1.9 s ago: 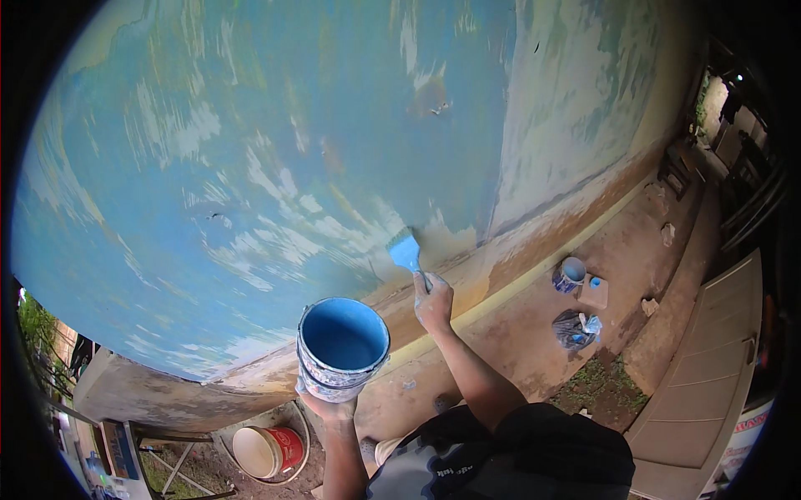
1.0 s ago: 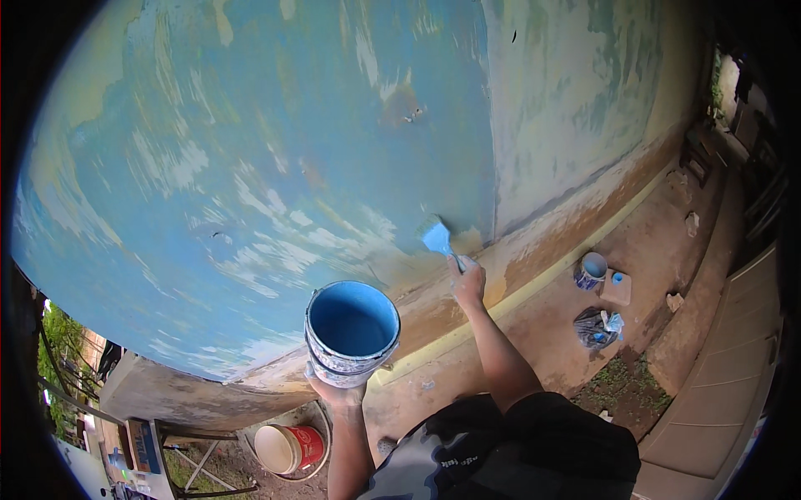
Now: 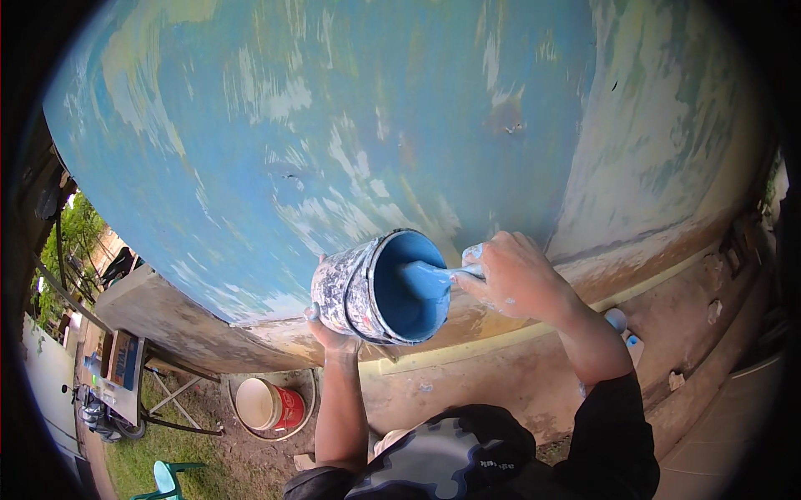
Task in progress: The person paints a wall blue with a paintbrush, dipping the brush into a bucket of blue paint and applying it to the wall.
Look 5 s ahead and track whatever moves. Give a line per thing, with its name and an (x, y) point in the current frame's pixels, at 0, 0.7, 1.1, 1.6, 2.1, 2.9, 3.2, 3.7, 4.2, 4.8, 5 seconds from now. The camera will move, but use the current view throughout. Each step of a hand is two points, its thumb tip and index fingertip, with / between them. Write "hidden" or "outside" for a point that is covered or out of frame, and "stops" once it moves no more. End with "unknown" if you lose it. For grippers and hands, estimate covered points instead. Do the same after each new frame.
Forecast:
paint-splattered bucket of blue paint: (380, 287) (401, 307) (416, 299) (405, 313) (403, 311) (403, 299) (395, 303) (398, 307) (407, 304) (455, 294) (477, 295)
blue paintbrush: (436, 278) (455, 290) (506, 260) (518, 286) (514, 266) (530, 279) (505, 283) (548, 287) (509, 288) (538, 281) (510, 282)
left hand: (313, 304)/(329, 258) (345, 320)/(371, 297) (374, 309)/(398, 290) (355, 324)/(379, 304) (363, 322)/(386, 305) (360, 308)/(389, 291) (351, 316)/(380, 296) (359, 318)/(389, 301) (368, 315)/(392, 298) (397, 284)/(420, 268) (424, 285)/(450, 273)
right hand: (458, 275)/(473, 268) (482, 296)/(492, 301) (516, 279)/(510, 296) (514, 293)/(511, 305) (514, 281)/(513, 293) (533, 291)/(535, 299) (506, 298)/(507, 306) (546, 293)/(541, 304) (513, 296)/(513, 309) (574, 287)/(577, 278) (532, 292)/(538, 283)

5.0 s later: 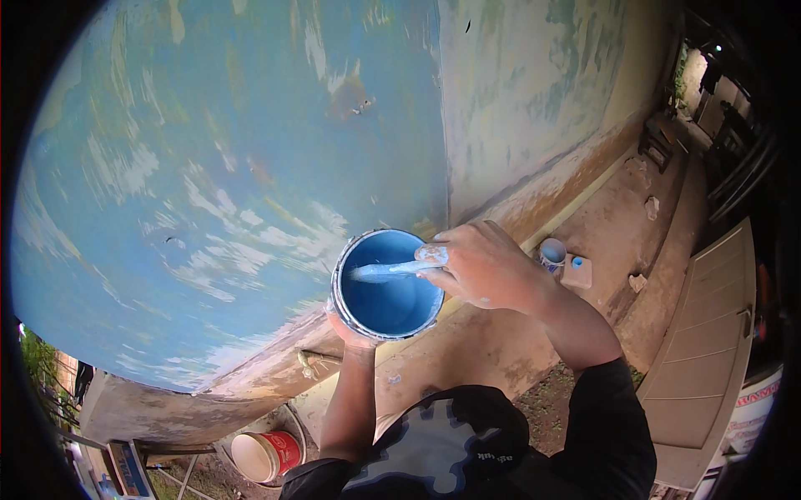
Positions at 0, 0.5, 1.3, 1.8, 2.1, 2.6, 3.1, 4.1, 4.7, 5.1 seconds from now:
paint-splattered bucket of blue paint: (387, 285) (377, 289) (360, 291) (356, 298) (355, 303) (306, 336) (255, 418) outside outside outside
blue paintbrush: (397, 269) (369, 274) (370, 305) (349, 288) (369, 302) (288, 337) (224, 412) outside outside outside
left hand: (332, 295)/(351, 275) (326, 301)/(344, 277) (313, 309)/(328, 284) (305, 318)/(321, 294) (303, 319)/(311, 288) (265, 368)/(273, 340) (234, 450)/(226, 419) outside outside outside
right hand: (423, 271)/(429, 259) (395, 288)/(398, 285) (377, 312)/(391, 305) (366, 295)/(358, 289) (374, 296)/(385, 295) (299, 340)/(295, 326) (242, 408)/(224, 403) outside outside outside

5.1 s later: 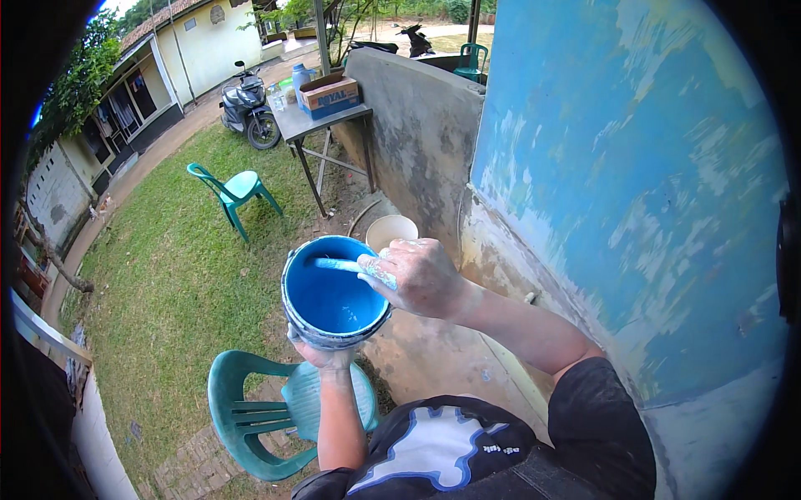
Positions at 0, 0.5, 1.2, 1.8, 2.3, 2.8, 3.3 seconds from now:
paint-splattered bucket of blue paint: (337, 294) (383, 257) (430, 256) (495, 269) (509, 261) (530, 253) (526, 253)
blue paintbrush: (348, 265) (410, 236) (482, 238) (541, 285) (616, 256) (624, 295) (649, 294)
left hand: (290, 323)/(314, 289) (332, 279)/(360, 252) (379, 268)/(408, 247) (448, 266)/(475, 256) (468, 249)/(492, 243) (496, 226)/(521, 230) (494, 226)/(517, 231)
right hand: (366, 282)/(362, 264) (425, 257)/(430, 236) (497, 258)/(504, 250) (570, 303)/(557, 299) (606, 278)/(600, 278) (616, 306)/(606, 311) (640, 306)/(633, 310)

